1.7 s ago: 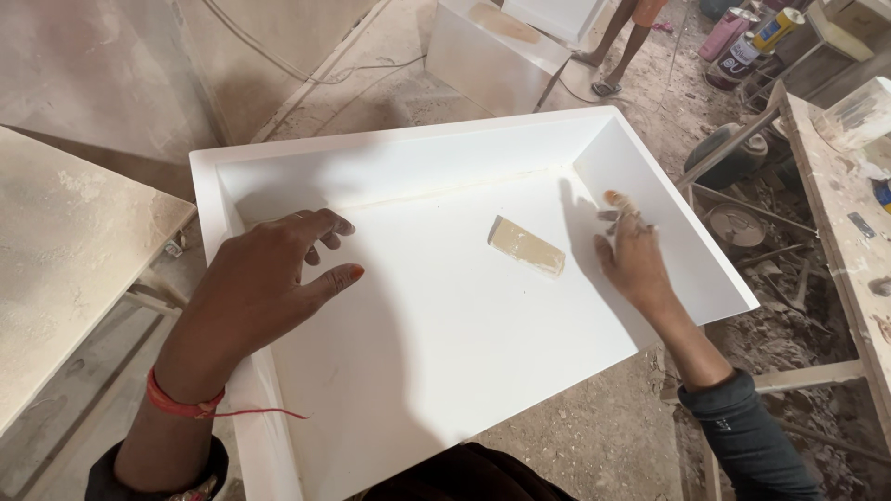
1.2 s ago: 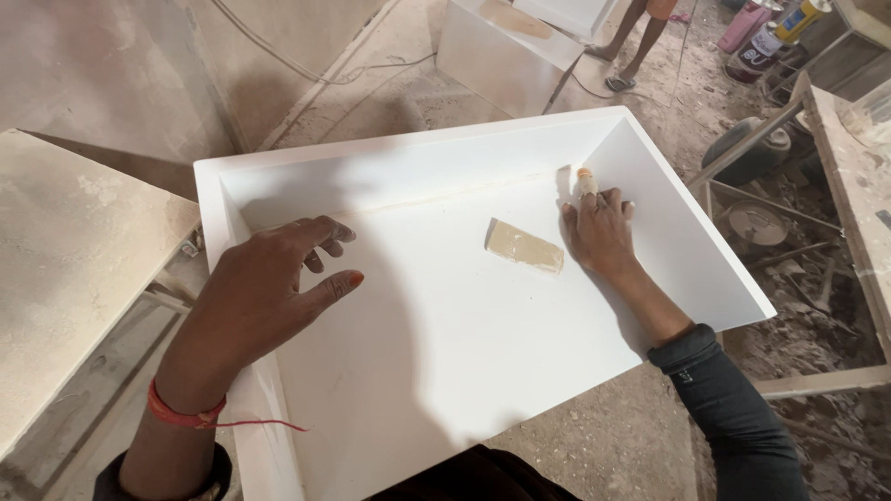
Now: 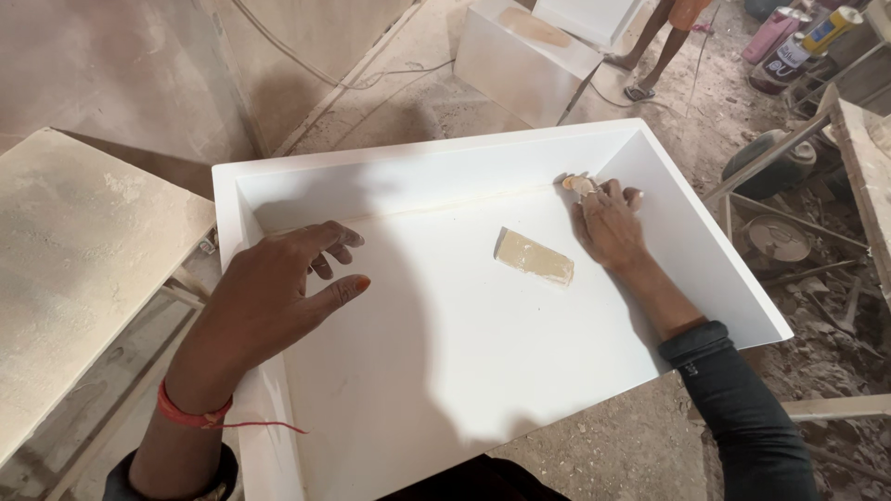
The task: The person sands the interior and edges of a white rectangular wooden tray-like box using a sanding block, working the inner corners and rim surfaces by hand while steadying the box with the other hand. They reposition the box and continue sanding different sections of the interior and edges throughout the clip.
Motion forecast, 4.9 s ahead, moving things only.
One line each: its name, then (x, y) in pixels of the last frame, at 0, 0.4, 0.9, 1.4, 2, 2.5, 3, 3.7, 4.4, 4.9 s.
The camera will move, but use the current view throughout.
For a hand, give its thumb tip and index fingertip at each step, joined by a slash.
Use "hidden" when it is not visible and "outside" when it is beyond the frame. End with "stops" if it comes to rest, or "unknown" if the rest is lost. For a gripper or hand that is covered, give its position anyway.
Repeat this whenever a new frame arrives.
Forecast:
left hand: (374, 285)/(353, 250) (371, 290)/(352, 255) (367, 288)/(351, 254) (367, 287)/(349, 252) (367, 299)/(355, 257) (566, 251)/(577, 208) (561, 216)/(568, 172) (583, 217)/(550, 191) (605, 254)/(580, 218) (621, 285)/(601, 246)
right hand: (574, 203)/(580, 195) (594, 196)/(590, 172) (599, 201)/(596, 178) (612, 229)/(609, 191) (697, 329)/(716, 296) (740, 291)/(746, 280) (722, 299)/(726, 284) (704, 297)/(713, 293) (715, 291)/(720, 287) (720, 291)/(725, 282)

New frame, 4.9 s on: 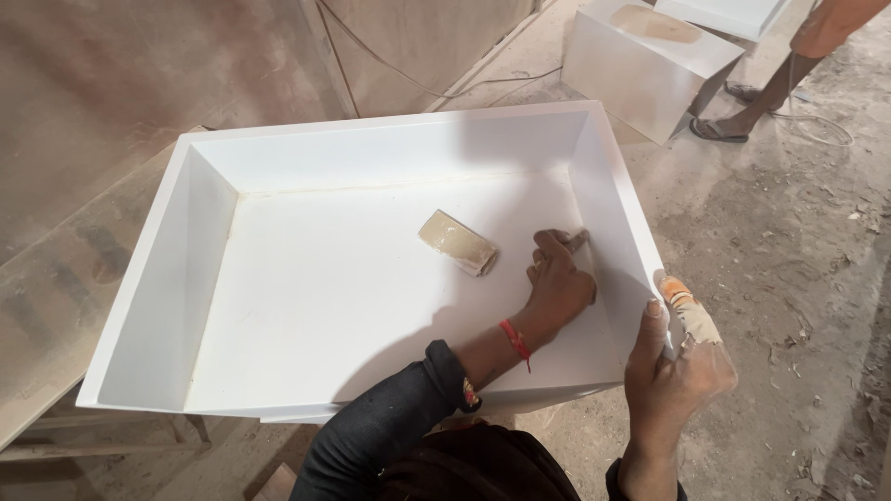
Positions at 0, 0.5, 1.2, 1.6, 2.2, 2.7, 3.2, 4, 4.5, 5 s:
left hand: (584, 288)/(568, 243) (529, 223)/(542, 179) (561, 222)/(565, 177) (546, 242)/(558, 199) (546, 206)/(563, 161) (549, 207)/(553, 161) (568, 172)/(548, 150) (570, 171)/(565, 158) (573, 155)/(549, 148) (573, 165)/(549, 172)

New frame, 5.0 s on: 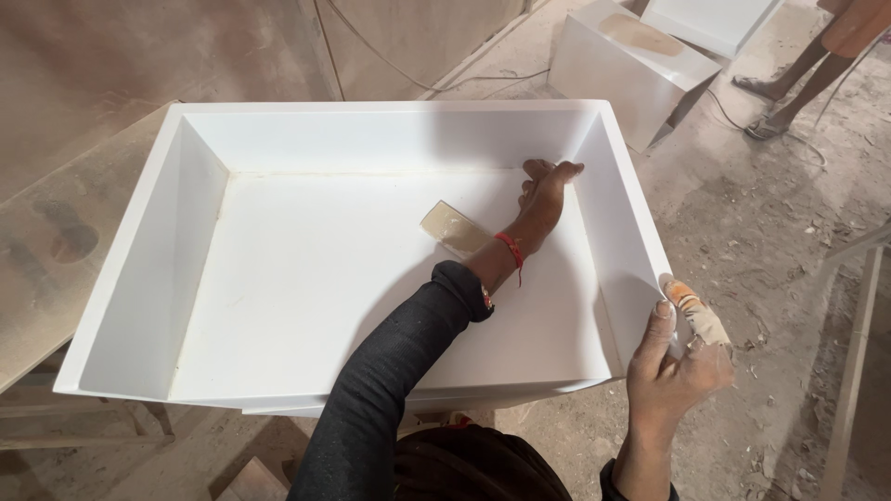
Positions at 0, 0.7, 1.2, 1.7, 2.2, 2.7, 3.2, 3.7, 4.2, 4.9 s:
left hand: (579, 167)/(551, 173) (585, 212)/(567, 216) (536, 206)/(562, 162) (557, 251)/(583, 206) (548, 259)/(559, 209) (595, 353)/(601, 302) (596, 396)/(609, 319) (529, 499)/(586, 449) (106, 314)/(96, 267) (212, 291)/(231, 289)
right hand: (671, 300)/(675, 291) (675, 300)/(687, 287) (673, 301)/(682, 287) (675, 304)/(683, 299) (672, 305)/(680, 291) (671, 308)/(682, 298) (674, 352)/(688, 321) (594, 346)/(604, 322) (507, 253)/(535, 207) (393, 213)/(408, 183)

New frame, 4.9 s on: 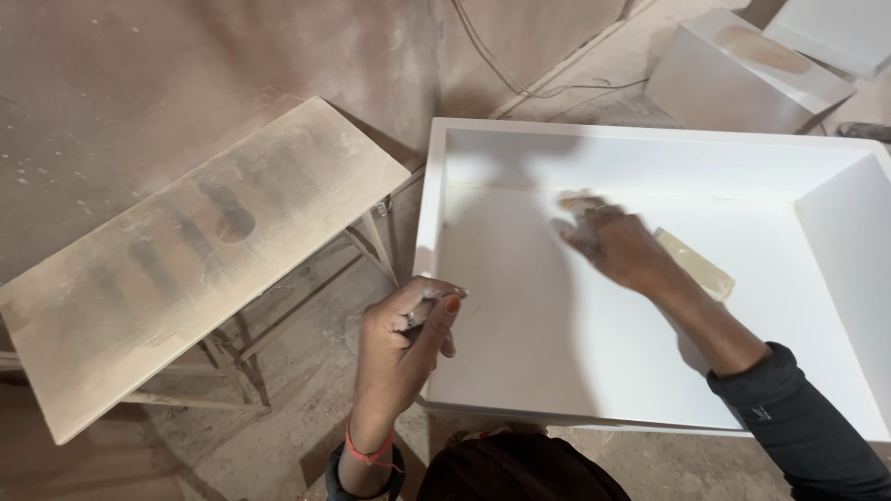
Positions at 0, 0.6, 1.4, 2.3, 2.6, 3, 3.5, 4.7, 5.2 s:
tan sanding block: (695, 264) (681, 253) (461, 179) (460, 170) (470, 175) (457, 195) (463, 199) (459, 203) (455, 216)
left hand: (454, 297)/(463, 296) (452, 302)/(460, 304) (461, 297)/(468, 302) (456, 300)/(462, 307) (453, 300)/(460, 304) (452, 301)/(457, 312) (452, 305)/(459, 311) (445, 306)/(446, 317) (437, 304)/(440, 313)
right hand: (564, 228)/(575, 199) (664, 278)/(688, 242) (477, 180)/(475, 173) (467, 173)/(477, 177) (476, 187)/(485, 175) (458, 192)/(464, 195) (464, 191)/(467, 192) (460, 198)/(459, 207) (454, 211)/(467, 225)

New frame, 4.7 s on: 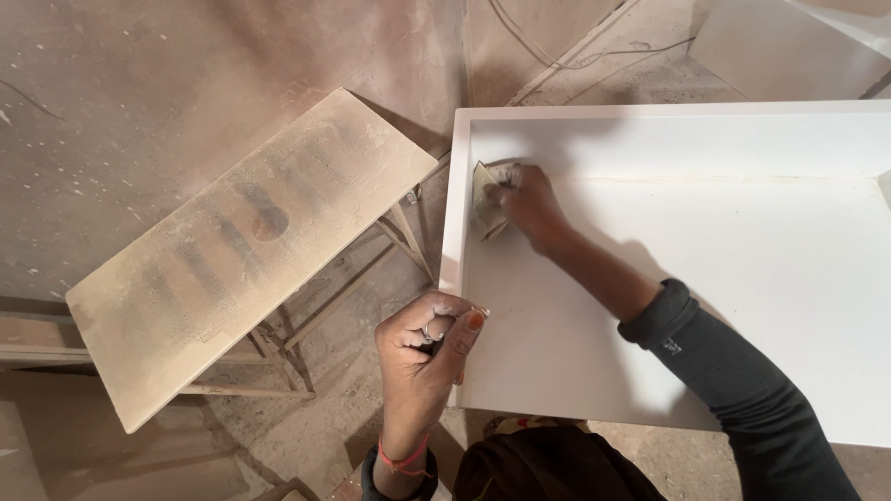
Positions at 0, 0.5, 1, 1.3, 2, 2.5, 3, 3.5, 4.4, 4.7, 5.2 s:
tan sanding block: (489, 200) (484, 214) (550, 215) (497, 173) (502, 186) (494, 316) (504, 262) (516, 352) (498, 191) (502, 194) (501, 229)
left hand: (477, 310)/(478, 321) (468, 308)/(472, 317) (465, 307)/(472, 317) (463, 306)/(470, 314) (456, 298)/(461, 309) (458, 289)/(463, 298) (467, 286)/(472, 297) (469, 284)/(471, 295) (474, 273)/(477, 286) (479, 272)/(482, 284) (482, 275)/(485, 285)
right hand: (490, 190)/(489, 199) (484, 204)/(498, 218) (550, 221)/(543, 207) (518, 180)/(492, 171) (519, 199)/(508, 194) (508, 318)/(482, 315) (529, 278)/(499, 273) (537, 318)/(506, 320) (530, 214)/(509, 203) (536, 222)/(518, 210) (529, 216)/(509, 206)

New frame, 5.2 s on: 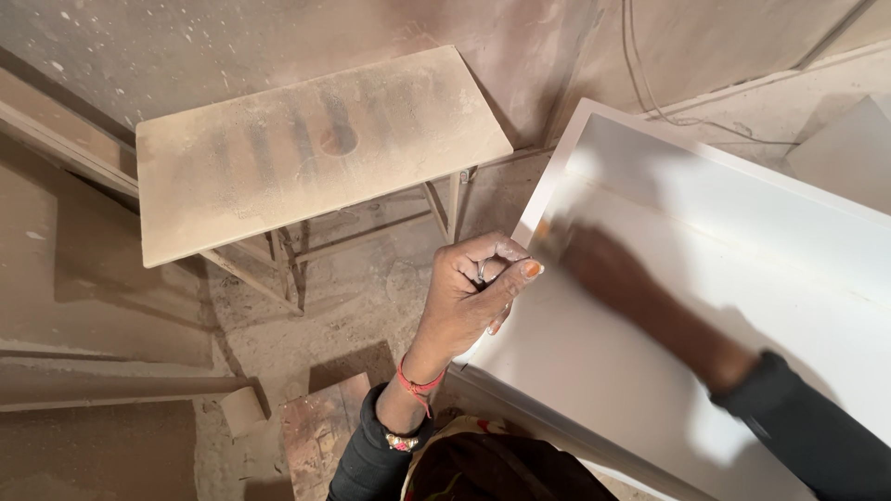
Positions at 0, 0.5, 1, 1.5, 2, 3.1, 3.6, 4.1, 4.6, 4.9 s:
tan sanding block: (548, 239) (557, 274) (546, 253) (507, 345) (545, 254) (482, 302) (497, 324) (584, 310) (537, 326) (560, 230)
left hand: (532, 266)/(530, 278) (535, 268)/(531, 278) (531, 267)/(528, 280) (536, 255)/(531, 266) (528, 237)/(524, 253) (508, 192)/(511, 202) (531, 218)/(525, 229) (533, 237)/(530, 247) (540, 256)/(543, 267) (535, 254)/(534, 265)
right hand: (582, 239)/(566, 221) (584, 262)/(571, 244) (567, 286)/(557, 267) (567, 306)/(557, 292) (551, 297)/(541, 276) (508, 316)/(486, 282) (532, 348)/(504, 327) (574, 293)/(588, 244) (521, 311)/(536, 311) (554, 230)/(577, 209)

